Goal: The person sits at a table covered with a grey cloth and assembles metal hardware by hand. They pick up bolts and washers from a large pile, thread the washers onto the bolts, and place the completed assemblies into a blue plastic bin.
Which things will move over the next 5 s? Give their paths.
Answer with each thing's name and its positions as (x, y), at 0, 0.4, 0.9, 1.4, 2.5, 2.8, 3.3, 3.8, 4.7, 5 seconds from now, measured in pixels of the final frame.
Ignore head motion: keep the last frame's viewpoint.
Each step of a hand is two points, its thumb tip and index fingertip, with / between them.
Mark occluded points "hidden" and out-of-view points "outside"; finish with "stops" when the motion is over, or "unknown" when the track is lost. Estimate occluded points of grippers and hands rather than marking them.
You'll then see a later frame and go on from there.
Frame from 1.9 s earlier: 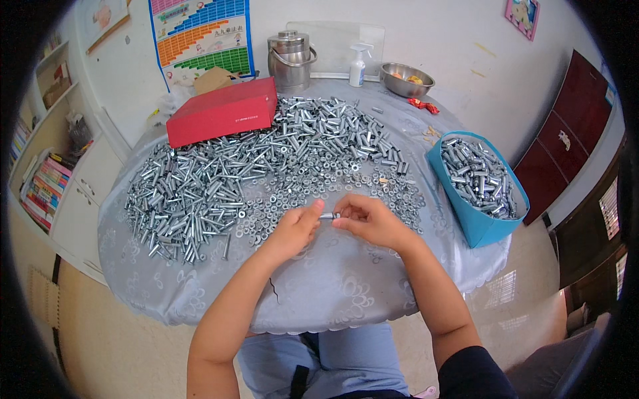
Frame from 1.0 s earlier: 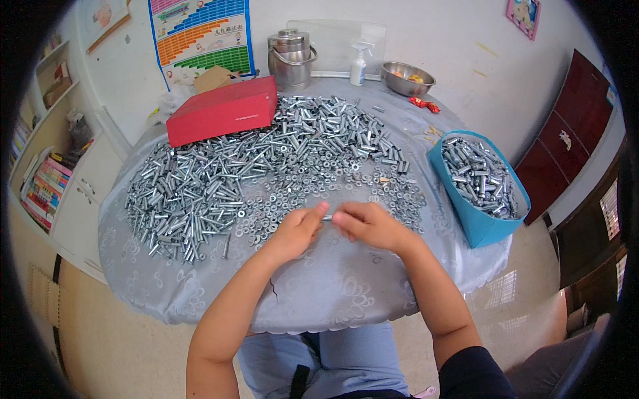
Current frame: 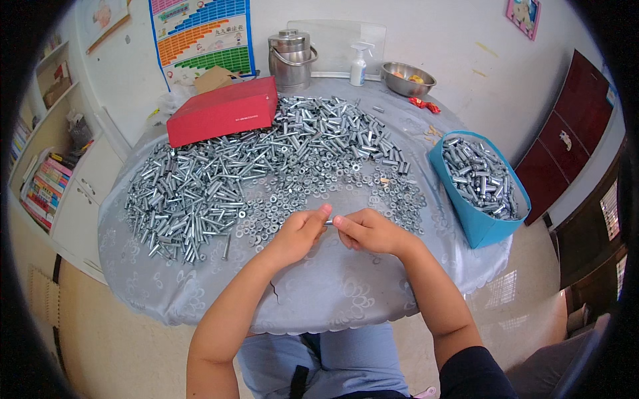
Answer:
silver expansion bolt with nut: (329, 221) (334, 222) (333, 225) (331, 221) (472, 154) hidden hidden hidden hidden hidden
left hand: (325, 205)/(318, 236) (327, 207)/(321, 238) (329, 217)/(324, 229) (319, 204)/(314, 235) (324, 210)/(313, 226) (321, 209)/(310, 224) (301, 194)/(295, 208) (241, 186)/(240, 183) (248, 189)/(236, 187) (250, 189)/(238, 189)
right hand: (334, 236)/(341, 240) (332, 232)/(344, 238) (336, 224)/(350, 253) (332, 233)/(335, 227) (477, 153)/(472, 149) (449, 151)/(443, 152) (441, 156)/(436, 156) (411, 167)/(406, 157) (407, 172)/(406, 165) (411, 172)/(410, 167)

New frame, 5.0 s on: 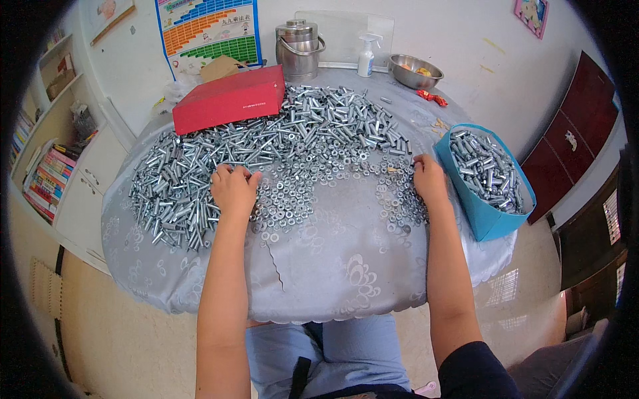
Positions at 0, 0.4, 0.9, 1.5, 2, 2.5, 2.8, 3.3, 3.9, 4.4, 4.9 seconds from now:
silver threaded bolt: hidden hidden (250, 150) (311, 197) (324, 206) (319, 201) (333, 210) (329, 214) (328, 216) (321, 196) (319, 194)
silver metal sleeve: hidden (417, 163) (379, 161) (349, 201) (346, 208) (351, 202) (343, 209) (332, 214) (329, 216) (306, 199) hidden
left hand: (256, 176)/(244, 177) (255, 180)/(246, 180) (256, 151)/(259, 156) (329, 188)/(327, 185) (338, 213)/(334, 208) (335, 197)/(333, 202) (329, 184)/(345, 204) (353, 210)/(356, 216) (351, 217)/(350, 221) (329, 192)/(328, 206) (323, 189)/(322, 204)
right hand: (418, 164)/(417, 159) (417, 164)/(416, 156) (382, 168)/(382, 148) (348, 211)/(350, 197) (343, 221)/(343, 207) (344, 211)/(345, 198) (334, 217)/(335, 203) (334, 229)/(329, 198) (333, 233)/(321, 194) (377, 193)/(380, 169) (401, 207)/(399, 198)

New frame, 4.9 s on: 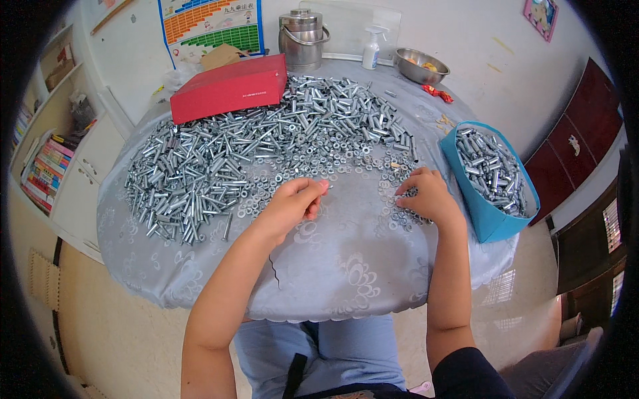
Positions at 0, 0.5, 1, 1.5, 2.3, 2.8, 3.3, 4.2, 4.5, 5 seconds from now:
silver threaded bolt: (319, 188) (322, 192) (327, 200) (322, 197) (317, 194) (319, 198) (320, 200) (324, 195) (326, 196) (319, 194)
flat metal washer: hidden (356, 192) (346, 199) (343, 198) (341, 193) (341, 196) (344, 197) hidden hidden hidden
left hand: (324, 183)/(323, 199) (332, 187)/(329, 202) (340, 194)/(338, 208) (336, 190)/(332, 206) (335, 189)/(331, 200) (338, 189)/(335, 205) (342, 193)/(342, 207) (332, 192)/(331, 204) (333, 192)/(333, 206) (330, 189)/(328, 203)
right hand: (403, 204)/(403, 194) (362, 194)/(360, 188) (349, 201)/(348, 196) (350, 198)/(346, 194) (348, 197)/(341, 188) (345, 198)/(341, 189) (347, 203)/(342, 191) (388, 214)/(388, 206) (384, 213)/(385, 208) (392, 197)/(388, 192)

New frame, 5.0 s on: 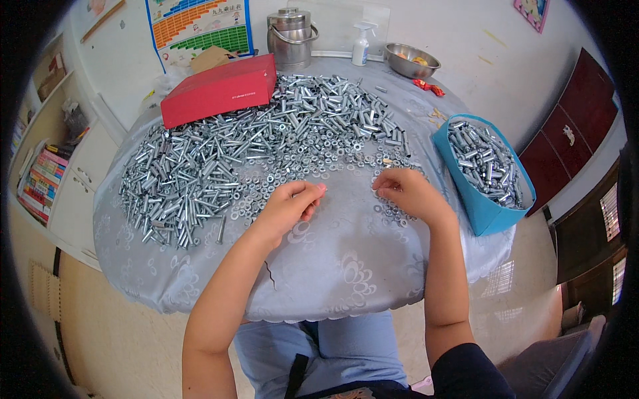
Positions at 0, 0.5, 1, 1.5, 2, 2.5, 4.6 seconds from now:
small spring washer: hidden hidden hidden hidden hidden (369, 186) (332, 195)
right hand: (385, 193)/(380, 188) (387, 199)/(383, 183) (388, 191)/(381, 179) (388, 189)/(382, 176) (382, 190)/(378, 183) (375, 191)/(372, 186) (337, 198)/(338, 192)

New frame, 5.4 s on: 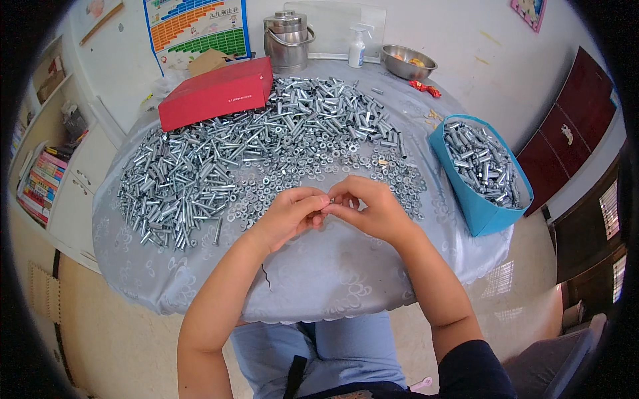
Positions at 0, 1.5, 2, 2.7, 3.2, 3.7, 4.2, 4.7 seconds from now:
silver threaded bolt: (323, 200) (318, 202) (318, 203) (310, 195) (312, 194) (313, 199) stops
silver hex nut: hidden hidden (388, 183) (326, 194) (324, 194) (323, 199) (318, 207) (321, 205)
left hand: (324, 197)/(328, 205) (316, 199)/(320, 206) (316, 200)/(320, 205) (316, 193)/(321, 198) (317, 192)/(321, 197) (315, 193)/(320, 199) (312, 182)/(316, 194) (308, 179)/(312, 191)
right hand: (330, 210)/(333, 198) (388, 192)/(400, 188) (384, 188)/(392, 184) (327, 203)/(329, 190) (327, 202)/(329, 190) (325, 201)/(330, 202) (318, 219)/(323, 219) (319, 213)/(322, 210)

